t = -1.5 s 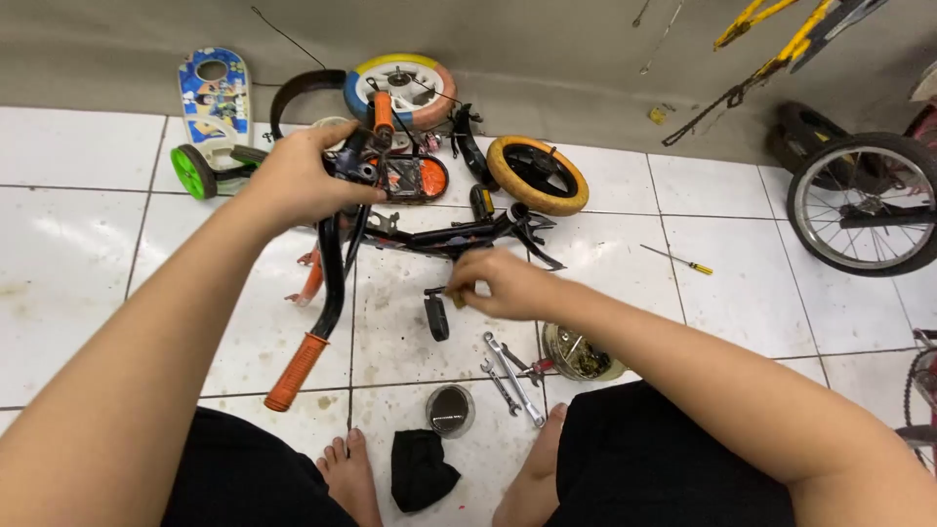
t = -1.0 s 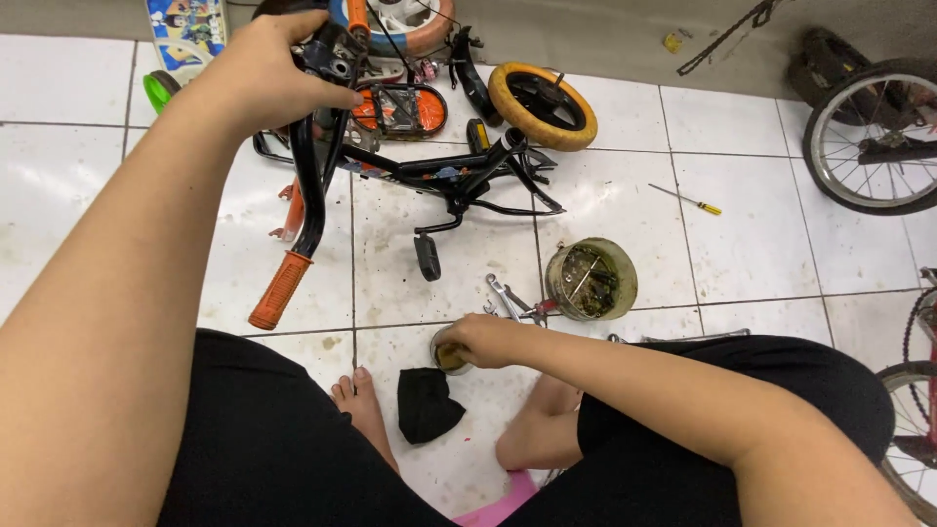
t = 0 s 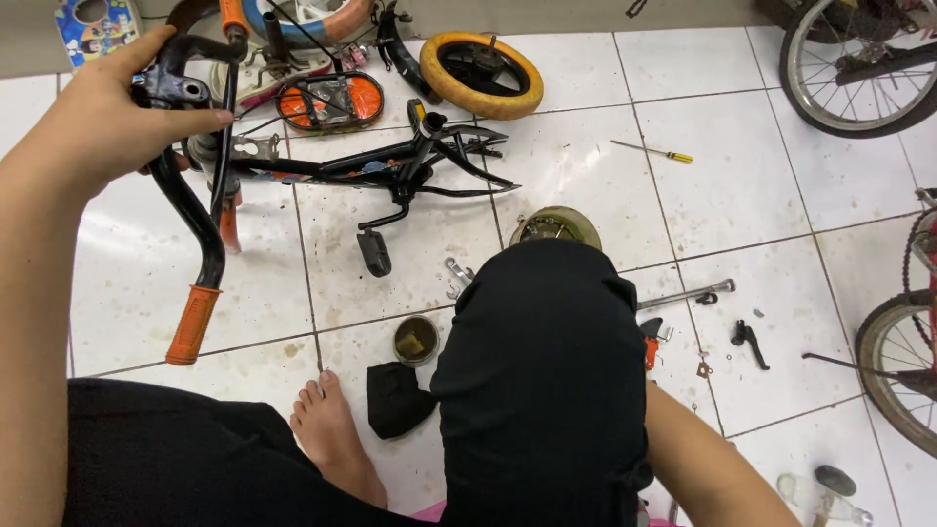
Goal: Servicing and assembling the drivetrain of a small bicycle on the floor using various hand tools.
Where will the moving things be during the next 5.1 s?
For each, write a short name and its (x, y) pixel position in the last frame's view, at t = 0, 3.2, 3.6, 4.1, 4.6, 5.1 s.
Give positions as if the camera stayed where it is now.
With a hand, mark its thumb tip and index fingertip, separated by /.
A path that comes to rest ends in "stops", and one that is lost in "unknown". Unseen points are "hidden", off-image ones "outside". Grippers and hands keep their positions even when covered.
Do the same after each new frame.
small black bicycle frame with orange grips: (300, 170) (296, 169) (295, 187) (279, 178) stops
left hand: (216, 128)/(166, 34) (249, 107)/(232, 75) (228, 113)/(217, 77) (225, 108)/(200, 64) stops
right hand: (404, 344)/(409, 333) (622, 225)/(613, 215) (536, 261)/(527, 252) (417, 372)/(420, 370) (428, 351)/(427, 346) (425, 353)/(427, 353)

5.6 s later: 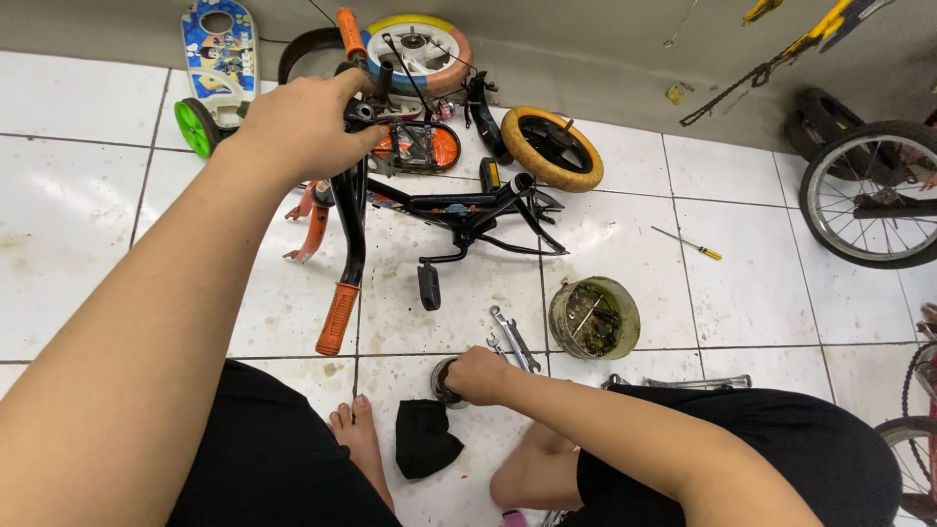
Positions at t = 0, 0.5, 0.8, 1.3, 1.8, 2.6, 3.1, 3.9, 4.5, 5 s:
right hand: (467, 382)/(472, 384) (463, 393)/(452, 390) (462, 401)/(461, 391) (463, 391)/(456, 396) (460, 403)/(454, 403) (459, 397)/(450, 400) (455, 396)/(455, 392) (466, 394)/(457, 401) (457, 394)/(449, 397) (450, 396)/(454, 395)

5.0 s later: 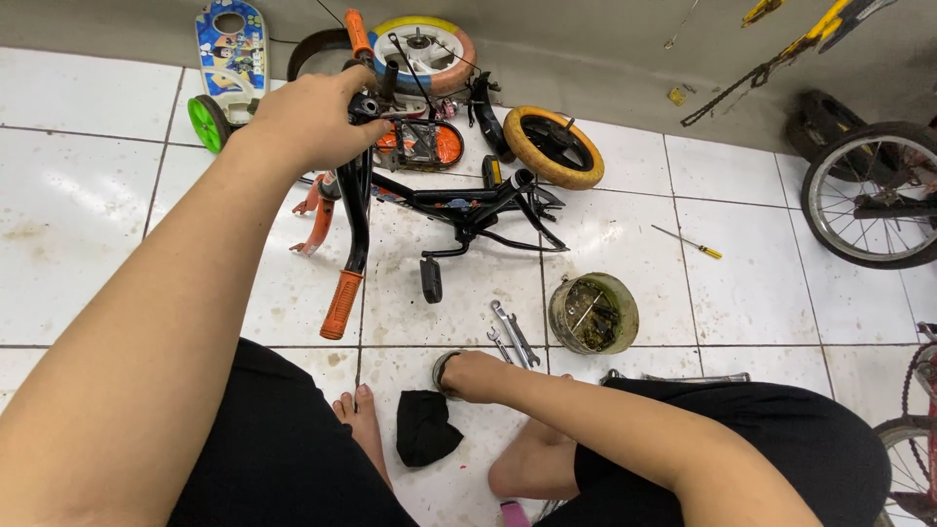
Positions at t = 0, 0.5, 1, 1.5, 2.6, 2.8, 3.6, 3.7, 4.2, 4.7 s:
small black bicycle frame with orange grips: (403, 196) (401, 198) (401, 199) (384, 191) (413, 190) (411, 195) (408, 198) (410, 193) (414, 191) (415, 185)
small yellow-brown sponge: hidden hidden (457, 377) (397, 189) (455, 206) (468, 200) (513, 210) (505, 209) (491, 217) (461, 220)
left hand: (377, 126)/(366, 89) (379, 127)/(366, 89) (379, 165)/(341, 64) (362, 153)/(340, 90) (361, 155)/(338, 87) (363, 155)/(338, 87) (355, 158)/(329, 85) (356, 154)/(328, 85) (354, 156)/(331, 79) (346, 160)/(342, 78)
right hand: (452, 390)/(457, 390) (461, 384)/(462, 389) (472, 377)/(468, 378) (396, 194)/(398, 174) (455, 212)/(451, 201) (467, 211)/(462, 198) (509, 211)/(517, 210) (504, 212)/(508, 212) (487, 218)/(491, 219) (458, 222)/(461, 219)

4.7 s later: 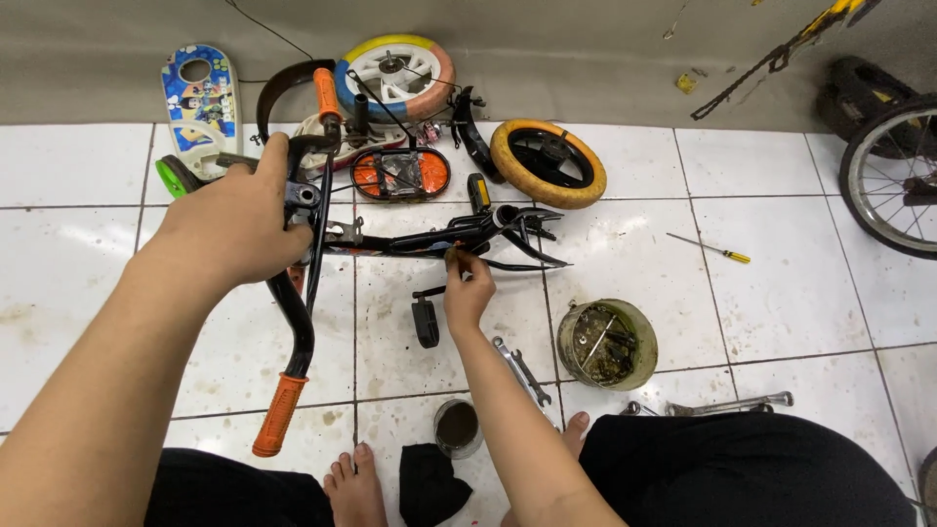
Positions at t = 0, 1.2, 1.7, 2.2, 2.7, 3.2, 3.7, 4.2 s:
right hand: (449, 259)/(454, 255) (433, 268)/(433, 254) (437, 267)/(437, 254) (426, 268)/(430, 258) (439, 263)/(436, 256) (437, 257)/(428, 263) (446, 268)/(443, 262) (447, 281)/(447, 280)

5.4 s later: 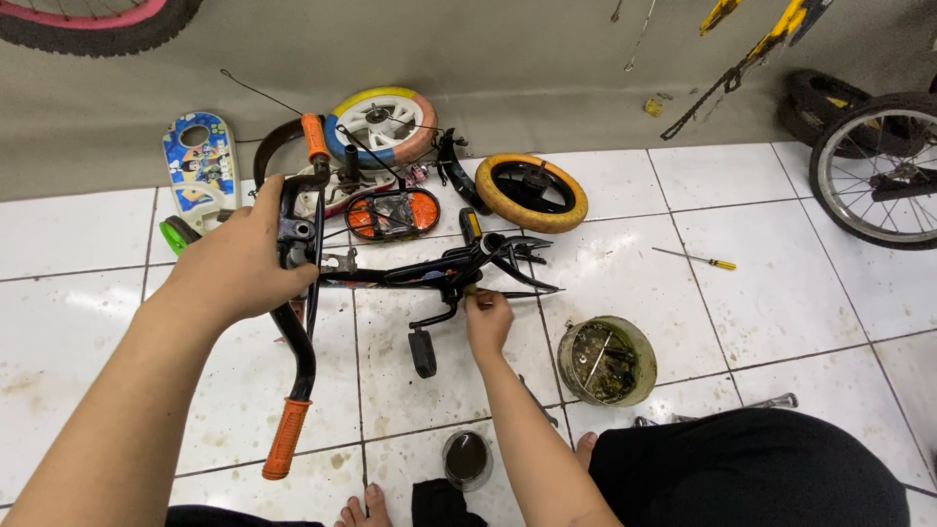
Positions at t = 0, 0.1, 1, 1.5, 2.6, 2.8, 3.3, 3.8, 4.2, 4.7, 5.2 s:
small black bicycle frame with orange grips: (373, 277) (373, 278) (370, 281) (370, 283) (347, 293) (344, 299) (304, 309) (283, 329) (286, 321) (287, 312) (291, 320)
small yellow-brown sponge: (479, 296) (500, 295) (537, 306) (501, 303) (543, 257) (545, 194) (490, 257) (438, 295) (437, 301) (451, 308) (489, 321)
left hand: (313, 272)/(272, 186) (308, 276)/(271, 184) (281, 271)/(260, 191) (279, 272)/(257, 189) (285, 235)/(224, 184) (287, 227)/(253, 212) (243, 271)/(209, 244) (191, 275)/(150, 248) (188, 278)/(140, 244) (190, 276)/(145, 267) (198, 282)/(134, 247)
right hand: (472, 300)/(476, 301) (495, 300)/(499, 304) (526, 304)/(532, 299) (492, 299)/(493, 296) (530, 249)/(533, 245) (536, 200)/(540, 192) (493, 264)/(489, 256) (444, 304)/(440, 291) (423, 303)/(427, 291) (447, 316)/(448, 304) (481, 324)/(478, 311)

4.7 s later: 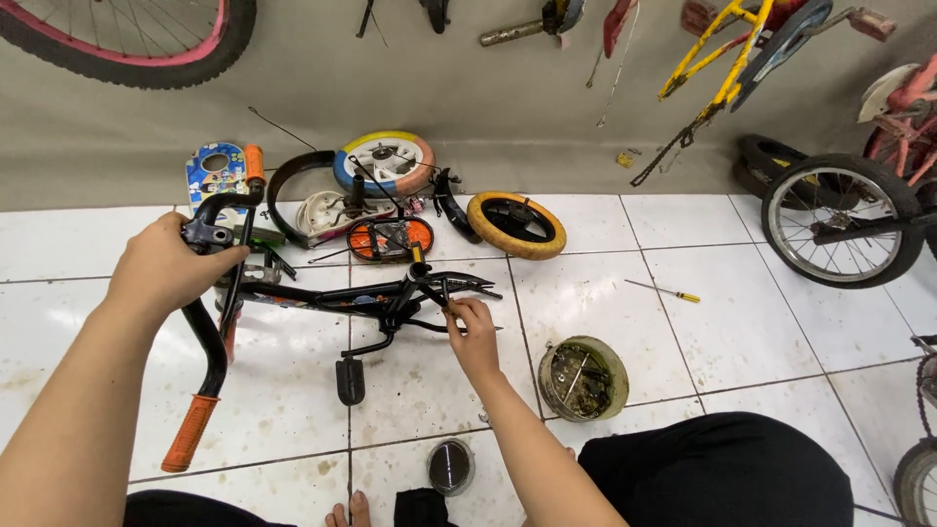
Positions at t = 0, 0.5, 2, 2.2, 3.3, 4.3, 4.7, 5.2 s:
small yellow-brown sponge: (451, 309) (483, 327) (444, 307) (444, 320) (482, 312) (455, 298) (480, 306) (445, 284)
left hand: (237, 258)/(198, 249) (245, 262)/(193, 231) (238, 253)/(214, 254) (234, 251)/(210, 252) (198, 218)/(203, 250) (208, 222)/(190, 244) (204, 220)/(196, 244) (210, 221)/(200, 242)
right hand: (447, 317)/(448, 305) (475, 330)/(473, 319) (442, 308)/(449, 314) (446, 320)/(452, 323) (476, 313)/(474, 309) (452, 303)/(449, 298) (476, 308)/(475, 306) (448, 290)/(446, 288)

